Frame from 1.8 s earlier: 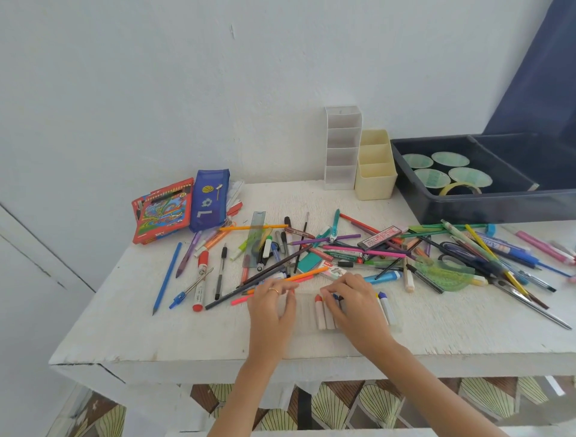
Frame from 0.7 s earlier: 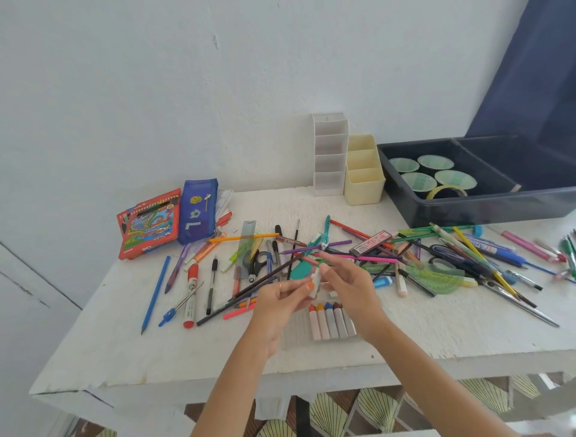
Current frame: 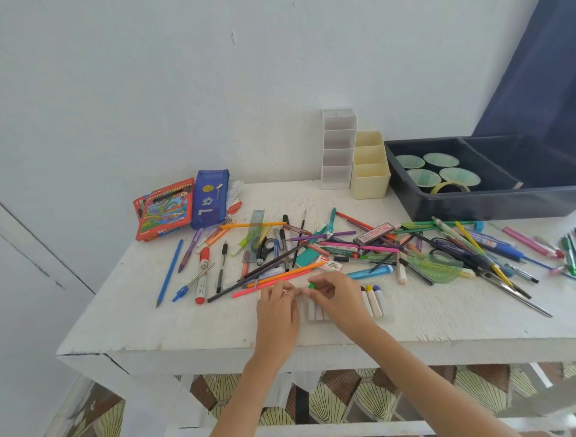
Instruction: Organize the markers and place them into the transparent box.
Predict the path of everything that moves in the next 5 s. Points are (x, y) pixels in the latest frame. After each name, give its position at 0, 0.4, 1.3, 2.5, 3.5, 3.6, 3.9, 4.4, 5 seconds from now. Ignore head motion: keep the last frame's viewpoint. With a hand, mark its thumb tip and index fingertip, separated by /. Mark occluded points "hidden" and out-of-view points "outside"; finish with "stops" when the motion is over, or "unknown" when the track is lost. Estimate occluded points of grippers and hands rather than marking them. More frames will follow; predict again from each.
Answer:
red-capped paint tube: (549, 246) (549, 246) (549, 246) (549, 246) (562, 227) (563, 225) (485, 239) (345, 266) (293, 296)
white-capped paint tube: hidden hidden outside outside outside outside (506, 240) (374, 259) (302, 297)
left hand: (293, 297)/(302, 288) (297, 299)/(303, 289) (366, 260)/(374, 249) (545, 250)/(553, 246) outside (572, 225)/(572, 222) (491, 225)/(491, 218) (346, 244)/(342, 244) (298, 275)/(295, 276)
right hand: (304, 288)/(308, 278) (306, 299)/(309, 295) (397, 280)/(387, 274) outside outside outside (503, 243)/(510, 233) (380, 255)/(380, 241) (302, 284)/(300, 274)

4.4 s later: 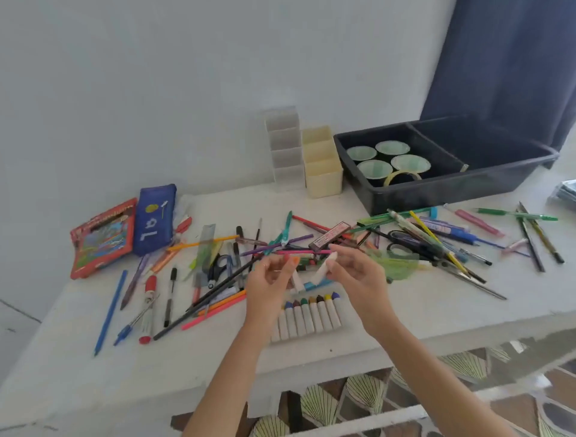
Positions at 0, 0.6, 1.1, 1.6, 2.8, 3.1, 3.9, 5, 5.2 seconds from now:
red-capped paint tube: (296, 279) (245, 320) (246, 320) (243, 316) (245, 327) stops
white-capped paint tube: (324, 268) (252, 322) (257, 336) (256, 331) stops
red coloured pencil box: (104, 240) (104, 240) (104, 240) (104, 240) (104, 240) (104, 240) (104, 240) (104, 240) (114, 232)
left hand: (294, 256)/(291, 256) (248, 297)/(246, 297) (245, 296)/(241, 294) (246, 298)/(243, 293) (249, 290)/(252, 287) (311, 263)/(315, 267) (201, 232)/(206, 232) (80, 244)/(91, 252) (70, 247)/(80, 249)
right hand: (330, 263)/(329, 248) (252, 307)/(248, 296) (250, 315)/(248, 308) (244, 324)/(237, 294) (276, 301)/(269, 295) (340, 287)/(329, 279) (232, 245)/(223, 246) (92, 247)/(105, 242) (99, 243)/(113, 238)

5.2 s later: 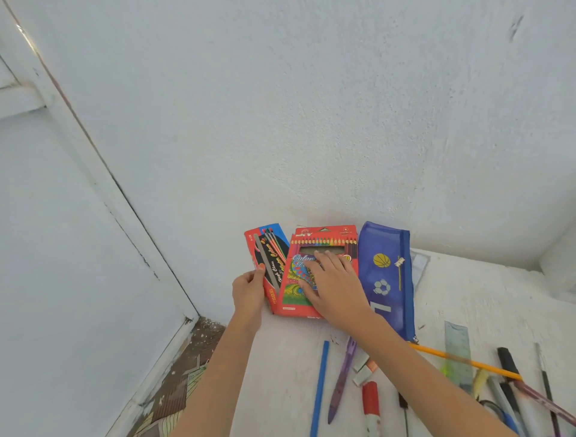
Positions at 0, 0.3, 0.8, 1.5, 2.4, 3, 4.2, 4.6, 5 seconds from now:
red and blue watercolour box: (268, 259) (249, 256) (333, 302) outside outside outside outside outside outside
red coloured pencil box: (317, 272) (343, 280) (359, 302) stops
left hand: (261, 265)/(271, 274) (228, 257)/(237, 263) (308, 278)/(315, 291) outside/(551, 423) outside outside outside outside outside
right hand: (301, 283)/(310, 275) (329, 293)/(337, 281) (390, 254)/(377, 257) outside outside outside outside outside outside

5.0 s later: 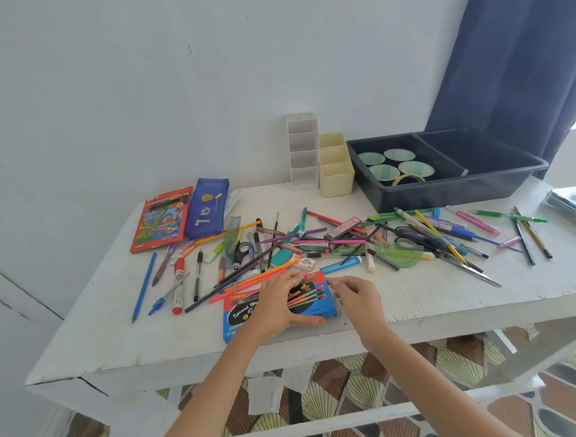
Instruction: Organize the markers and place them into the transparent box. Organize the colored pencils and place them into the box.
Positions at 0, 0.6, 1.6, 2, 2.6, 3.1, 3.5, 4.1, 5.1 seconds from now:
red and blue watercolour box: (280, 306) (301, 276) (299, 273) (300, 278) (314, 256) (400, 227) (536, 215) outside outside
left hand: (326, 315)/(309, 265) (343, 274)/(334, 229) (341, 278)/(328, 241) (324, 266)/(319, 245) (289, 256)/(276, 239) (368, 232)/(352, 205) (489, 212)/(488, 188) outside outside/(559, 187)
right hand: (340, 281)/(329, 278) (341, 240)/(331, 240) (335, 248)/(328, 241) (333, 261)/(333, 242) (359, 265)/(365, 244) (423, 260)/(457, 226) (550, 246)/outside outside outside

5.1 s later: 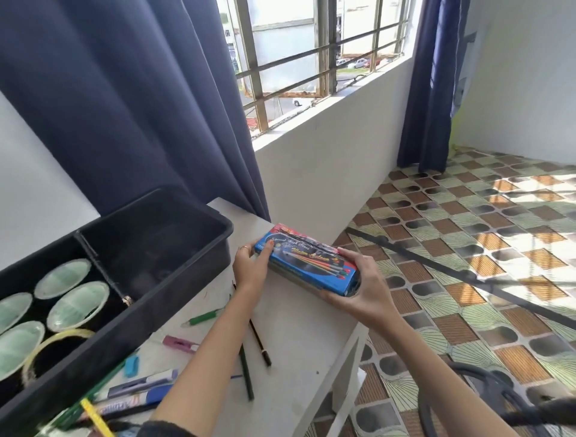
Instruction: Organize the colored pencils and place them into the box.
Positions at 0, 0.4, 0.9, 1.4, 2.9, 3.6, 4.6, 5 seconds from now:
red and blue watercolour box: (308, 259) outside stops
left hand: (269, 241)/(260, 240) (234, 268)/(235, 258) outside unknown
right hand: (320, 292)/(338, 248) (279, 280)/(279, 258) outside outside outside outside outside outside

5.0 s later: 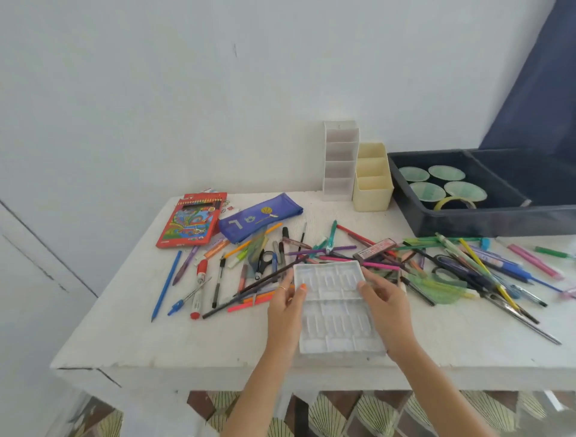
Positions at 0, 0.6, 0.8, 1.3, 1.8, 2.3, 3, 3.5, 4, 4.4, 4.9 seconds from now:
white plastic crayon tray: (336, 307) (335, 361) (331, 345) (331, 324) stops
black crayon: hidden hidden hidden hidden (425, 297) (425, 297) (389, 288) (355, 296) stops
left hand: (305, 285)/(296, 265) (297, 328)/(290, 311) (293, 317)/(286, 299) (297, 301)/(295, 304) (297, 298)/(296, 308) (301, 296)/(293, 303) (302, 294)/(292, 309) (301, 294)/(293, 311) (300, 287)/(297, 291) (296, 289)/(294, 297) (296, 289)/(296, 293)
right hand: (362, 281)/(360, 266) (364, 327)/(367, 307) (359, 315)/(360, 294) (357, 297)/(357, 277) (359, 296)/(357, 286) (389, 302)/(382, 290) (385, 275)/(391, 253) (348, 291)/(354, 267) (367, 264)/(362, 265) (371, 264)/(369, 258) (370, 272)/(370, 267)

